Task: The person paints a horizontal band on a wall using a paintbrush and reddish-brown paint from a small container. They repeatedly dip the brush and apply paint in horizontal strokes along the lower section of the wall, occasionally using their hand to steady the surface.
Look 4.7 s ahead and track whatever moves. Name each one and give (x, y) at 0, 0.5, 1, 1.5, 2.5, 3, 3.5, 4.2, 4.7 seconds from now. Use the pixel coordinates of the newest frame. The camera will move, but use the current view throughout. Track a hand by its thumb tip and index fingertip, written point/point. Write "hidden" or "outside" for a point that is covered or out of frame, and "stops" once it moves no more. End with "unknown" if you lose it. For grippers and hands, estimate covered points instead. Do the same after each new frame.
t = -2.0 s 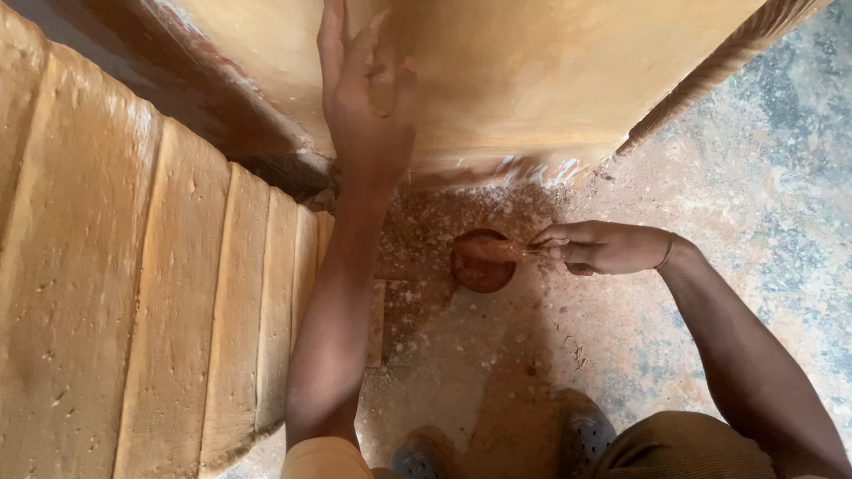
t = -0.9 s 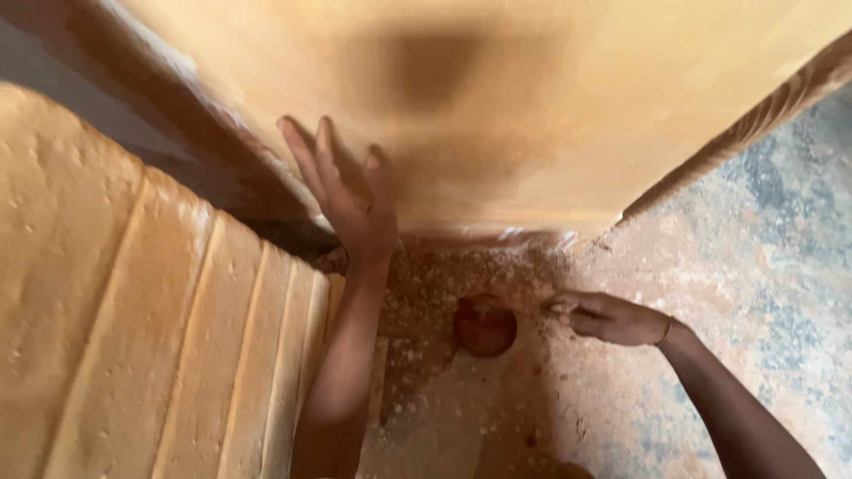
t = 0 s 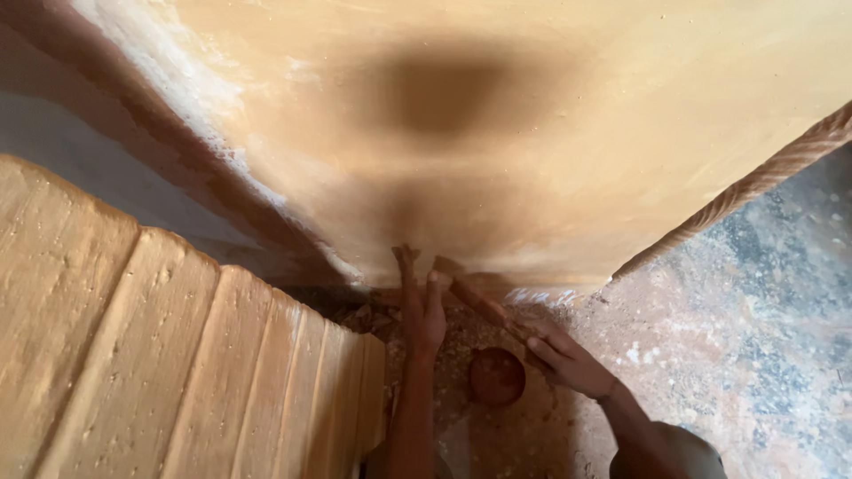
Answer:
flat paintbrush: (490, 313) (567, 277) (639, 303) (476, 296) (595, 304) (465, 312) (566, 307) (560, 302) (485, 300)
left hand: (432, 271)/(400, 244) (438, 277)/(408, 246) (438, 272)/(397, 249) (431, 275)/(406, 249) (452, 275)/(413, 249) (452, 277)/(406, 250) (451, 276)/(409, 249) stops
right hand: (530, 339)/(513, 322) (590, 324)/(578, 301) (627, 342)/(628, 329) (489, 343)/(487, 339) (579, 337)/(586, 324) (482, 350)/(477, 333) (564, 336)/(563, 328) (558, 329)/(556, 319) (507, 343)/(502, 331)

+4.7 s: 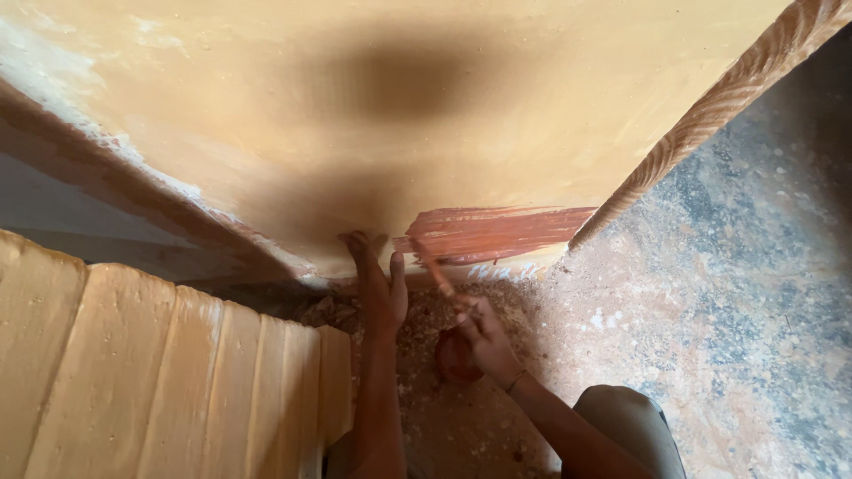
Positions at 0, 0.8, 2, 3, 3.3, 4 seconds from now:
flat paintbrush: (438, 275) (585, 250) (598, 240) (463, 263) (511, 250) (586, 240)
right hand: (463, 315)/(459, 304) (574, 294)/(579, 280) (596, 283)/(595, 269) (497, 314)/(487, 307) (531, 288)/(521, 281) (577, 289)/(581, 270)

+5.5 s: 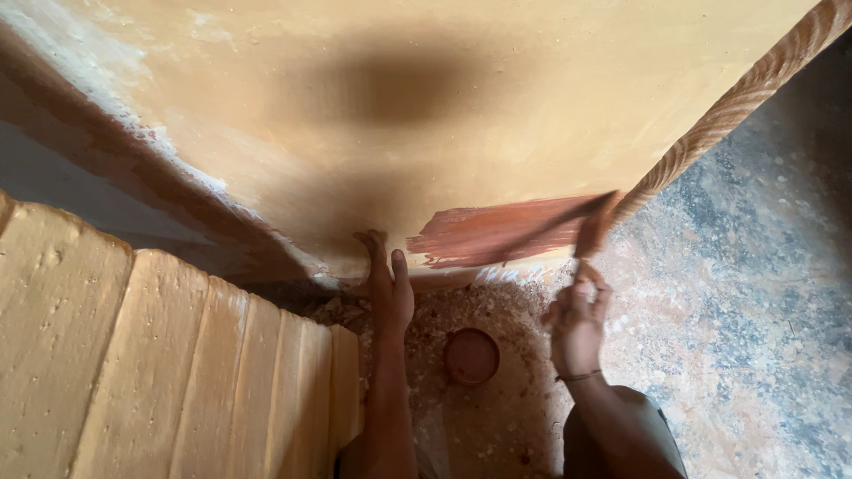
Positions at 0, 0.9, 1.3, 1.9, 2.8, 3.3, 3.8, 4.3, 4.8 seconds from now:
flat paintbrush: (588, 239) (513, 254) (631, 250) (470, 262) (615, 245) (593, 238) (482, 260) (510, 256) (612, 248)
right hand: (582, 282)/(586, 265) (529, 290)/(521, 275) (609, 290)/(614, 278) (500, 311)/(492, 298) (601, 287)/(606, 273) (585, 281)/(589, 263) (494, 305)/(490, 288) (524, 294)/(518, 276) (596, 289)/(604, 276)

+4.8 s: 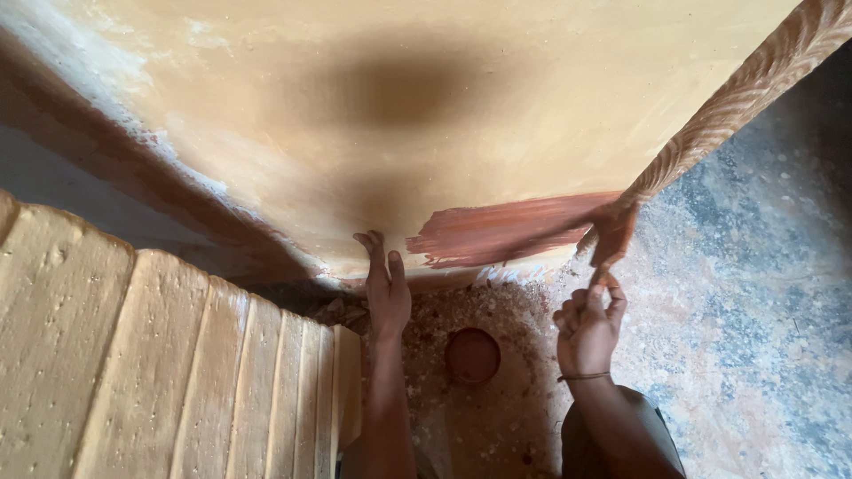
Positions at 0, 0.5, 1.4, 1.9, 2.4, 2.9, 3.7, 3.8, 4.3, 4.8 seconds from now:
flat paintbrush: (610, 247) (569, 240) (530, 250) (635, 244) (520, 252) (481, 254) (654, 240) (664, 234) (590, 240) (575, 270)
right hand: (594, 288)/(602, 276) (556, 282)/(563, 265) (535, 292)/(535, 277) (614, 280)/(621, 268) (523, 297)/(521, 286) (502, 300)/(496, 286) (632, 275)/(639, 266) (637, 274)/(651, 263) (585, 286)/(600, 270) (575, 304)/(584, 289)

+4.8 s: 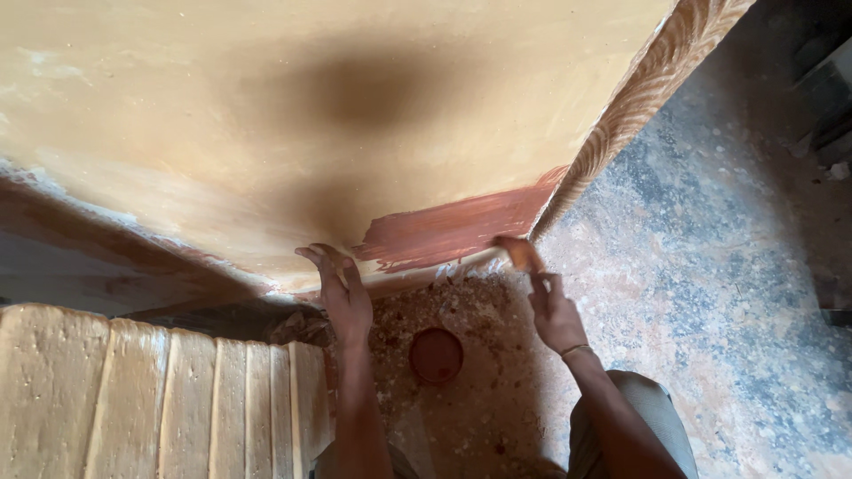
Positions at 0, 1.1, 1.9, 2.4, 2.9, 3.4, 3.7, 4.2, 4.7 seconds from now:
flat paintbrush: (528, 259) (471, 264) (485, 259) (508, 256) (550, 242) (441, 279) (500, 252) (603, 229) (445, 272)
right hand: (532, 294)/(540, 277) (483, 296)/(479, 284) (492, 287)/(490, 281) (515, 284)/(505, 271) (548, 267)/(544, 260) (472, 299)/(461, 299) (520, 277)/(498, 266) (600, 261)/(586, 251) (470, 306)/(462, 306)

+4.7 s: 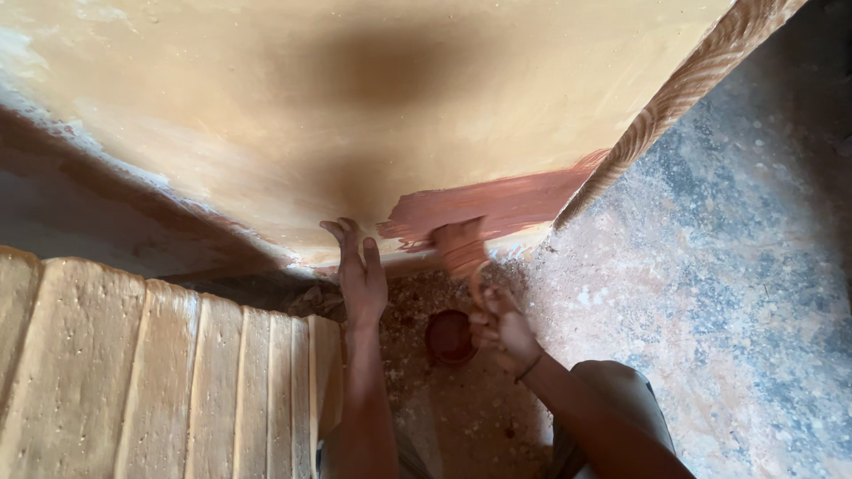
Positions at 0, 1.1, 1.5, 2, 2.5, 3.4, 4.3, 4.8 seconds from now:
flat paintbrush: (466, 258) (587, 223) (437, 260) (492, 243) (496, 238) (403, 239) (371, 250) (390, 240)
left hand: (368, 238)/(342, 215) (362, 236)/(327, 217) (364, 238)/(331, 217) (365, 237)/(325, 218) (348, 237)/(335, 214) (303, 245)/(295, 214) stops
right hand: (489, 295)/(481, 295) (582, 254)/(572, 248) (457, 297)/(451, 291) (500, 280)/(500, 266) (492, 276)/(497, 260) (426, 282)/(416, 267) (391, 297)/(388, 286) (419, 287)/(410, 272)

